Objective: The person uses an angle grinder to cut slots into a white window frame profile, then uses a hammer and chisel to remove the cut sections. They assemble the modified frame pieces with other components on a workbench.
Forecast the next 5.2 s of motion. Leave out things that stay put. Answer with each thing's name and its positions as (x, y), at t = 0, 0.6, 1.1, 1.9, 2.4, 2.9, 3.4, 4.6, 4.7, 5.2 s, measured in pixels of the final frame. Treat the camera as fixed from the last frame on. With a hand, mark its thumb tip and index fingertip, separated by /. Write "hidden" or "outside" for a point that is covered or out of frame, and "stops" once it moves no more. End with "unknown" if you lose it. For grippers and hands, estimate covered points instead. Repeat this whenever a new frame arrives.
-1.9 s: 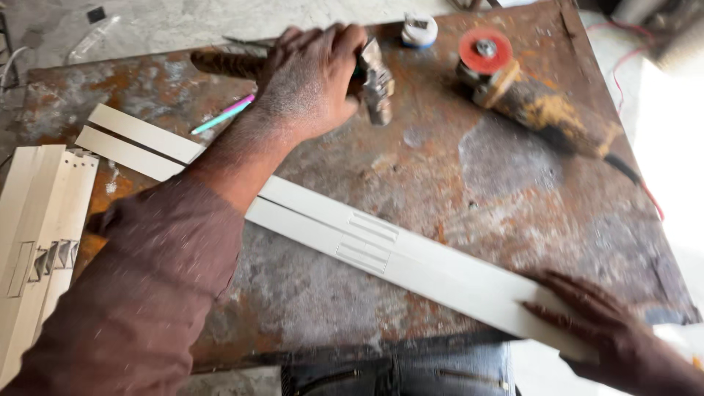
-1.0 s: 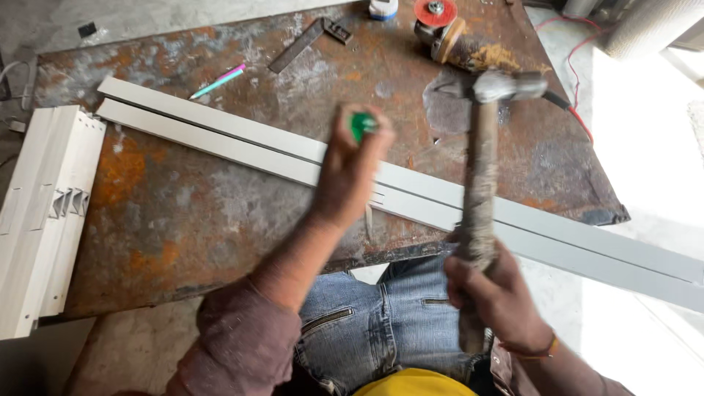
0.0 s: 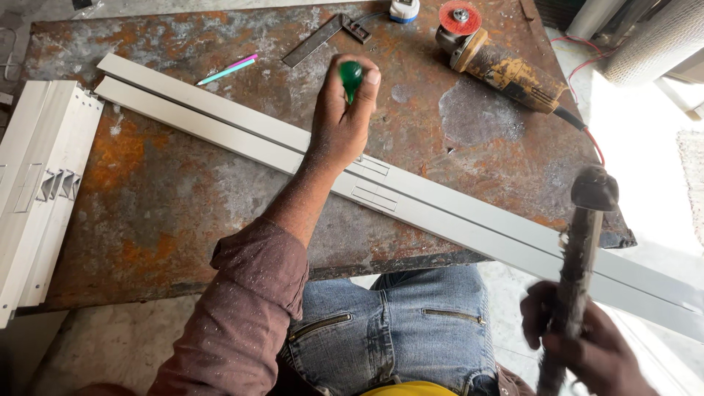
hammer with worn wooden handle: (576, 275) (529, 71) (531, 70) (516, 152) (495, 155) (555, 105) (503, 126) (316, 244) stops
green-handled screwdriver: (352, 97) (363, 109) (358, 111) (379, 153) (378, 155) (360, 144) (370, 146) (344, 151) (353, 145) (400, 158)
left hand: (373, 77)/(373, 77) (383, 93)/(380, 91) (378, 93)/(375, 92) (403, 144)/(399, 139) (404, 145)/(400, 138) (386, 134)/(383, 131) (392, 137)/(389, 132) (336, 122)/(350, 144) (348, 120)/(358, 143) (428, 159)/(410, 169)
right hand: (548, 333)/(539, 294) (519, 125)/(523, 35) (522, 110)/(530, 11) (546, 214)/(543, 130) (525, 209)/(515, 135) (563, 173)/(571, 63) (525, 191)/(526, 102) (411, 237)/(419, 182) (411, 236)/(415, 182) (410, 231)/(415, 185)

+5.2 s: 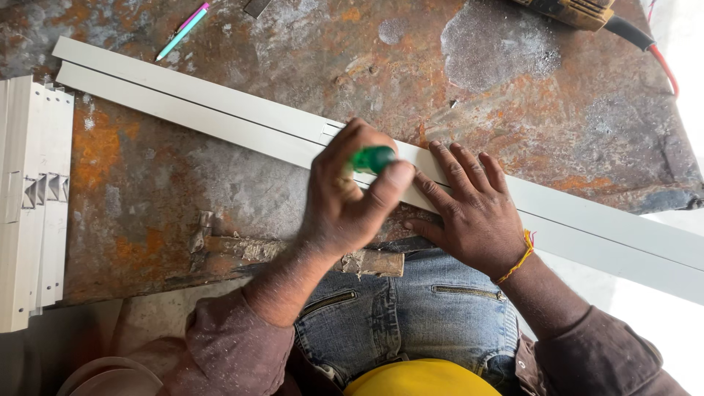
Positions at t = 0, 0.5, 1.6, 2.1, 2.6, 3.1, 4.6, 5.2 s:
green-handled screwdriver: (368, 163) (397, 202) (295, 167) (256, 128) (268, 134) (268, 133) (323, 116) (455, 217)
small white cut-out strip: hidden hidden (368, 178) (398, 186) (401, 184) (405, 185) (385, 49) (385, 49)
left hand: (402, 169)/(388, 170) (440, 215)/(413, 204) (196, 149)/(244, 148) (320, 106)/(298, 104) (325, 132)/(307, 119) (324, 132)/(306, 118) (279, 48)/(327, 96) (512, 256)/(481, 226)
right hand: (408, 227)/(413, 168) (418, 222)/(421, 176) (412, 222)/(414, 170) (410, 226)/(408, 179) (405, 200)/(396, 184) (395, 200)/(402, 185) (385, 209)/(395, 152) (411, 214)/(393, 167)

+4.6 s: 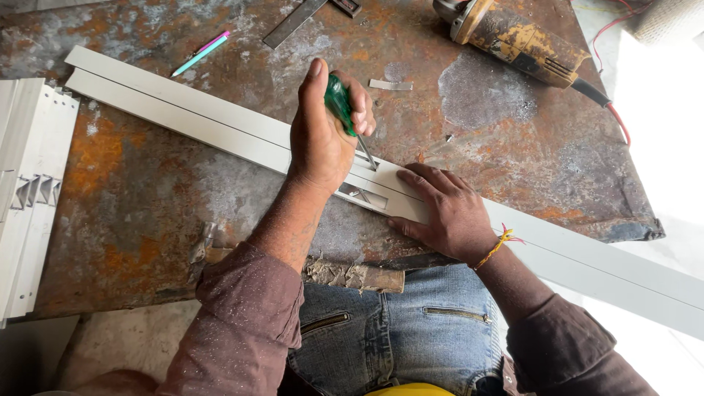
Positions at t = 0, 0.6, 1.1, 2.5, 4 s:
green-handled screwdriver: (351, 126) (461, 228) (302, 141) (344, 150) (442, 351)
long white frame profile: (391, 175) (391, 175) (391, 175) (391, 175) (370, 285)
small white cut-out strip: (366, 160) (363, 103) stops
left hand: (321, 64)/(355, 110) (517, 259)/(484, 237) (369, 170)/(370, 149) (379, 167)/(388, 158) outside
right hand: (392, 223)/(403, 170) (425, 221)/(403, 182) (399, 223)/(406, 174) (398, 226)/(407, 170) (475, 347)/(463, 330)

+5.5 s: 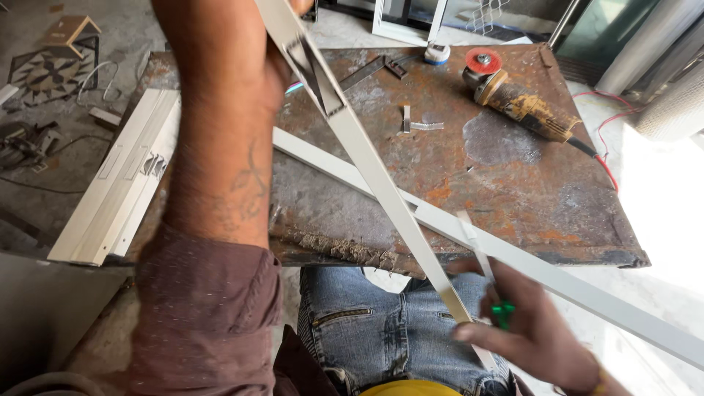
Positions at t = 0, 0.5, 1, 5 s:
green-handled screwdriver: (489, 280) (452, 218) (443, 208) (435, 180)
long white frame profile: (347, 132) (379, 51) (421, 86) (386, 53)
right hand: (461, 324)/(463, 273) (410, 243)/(423, 202) (419, 231)/(425, 188) (398, 197)/(417, 158)

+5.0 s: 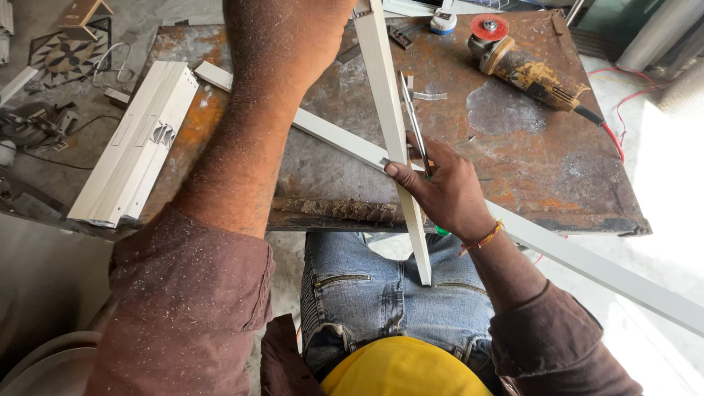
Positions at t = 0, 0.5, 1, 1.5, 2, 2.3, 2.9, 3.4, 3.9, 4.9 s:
green-handled screwdriver: (424, 157) (420, 157) (424, 155) (421, 160) (420, 151) (420, 154) (418, 152) (491, 153) (450, 156) (442, 149)
long white frame profile: (372, 33) (359, 29) (371, 32) (358, 24) (360, 17) (365, 18) (379, 72) outside (401, 13) (391, 8)
right hand: (387, 174)/(408, 138) (383, 176)/(399, 141) (389, 174)/(406, 140) (389, 169)/(404, 137) (390, 166)/(407, 132) (387, 167)/(399, 135) (392, 179)/(403, 155) (457, 173)/(463, 155) (414, 165)/(427, 140) (408, 163)/(418, 139)

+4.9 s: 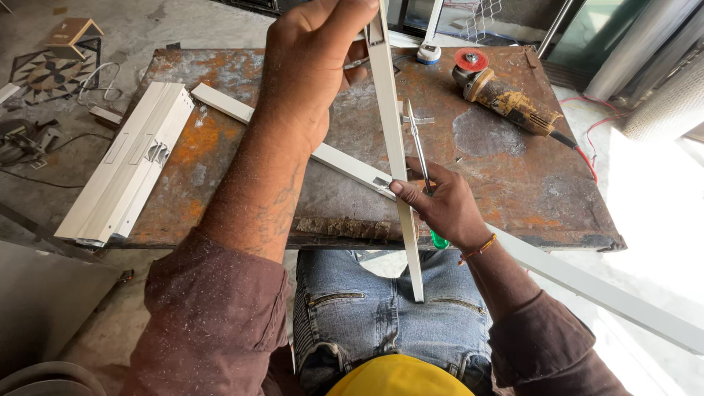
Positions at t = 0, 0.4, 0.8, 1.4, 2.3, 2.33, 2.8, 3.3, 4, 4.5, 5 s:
green-handled screwdriver: (425, 176) (422, 178) (426, 177) (419, 179) (413, 180) (413, 180) (416, 180) (417, 178) (482, 190) (520, 151) (494, 193)
long white frame profile: (380, 49) (373, 53) (380, 46) (367, 52) (353, 62) (351, 62) (354, 60) (365, 61) (487, 81) (490, 87) (382, 152)
thin white offcut sliver: hidden (353, 22) hidden hidden hidden hidden hidden hidden (416, 114) (431, 88) (431, 88)
left hand: (365, 4)/(370, 35) outside/(359, 11) (387, 10)/(359, 8) outside/(334, 1) outside/(320, 18) outside/(322, 17) outside/(311, 16) (348, 2)/(331, 34) (371, 148)/(347, 120) (381, 178)/(377, 147) (400, 249)/(396, 219)
right hand: (393, 188)/(403, 166) (389, 191)/(397, 164) (392, 189)/(402, 163) (385, 192)/(399, 165) (382, 199)/(390, 172) (382, 198)/(390, 173) (379, 198)/(392, 173) (382, 188)/(395, 166) (450, 196)/(452, 190) (483, 178)/(494, 144) (480, 211)/(485, 197)

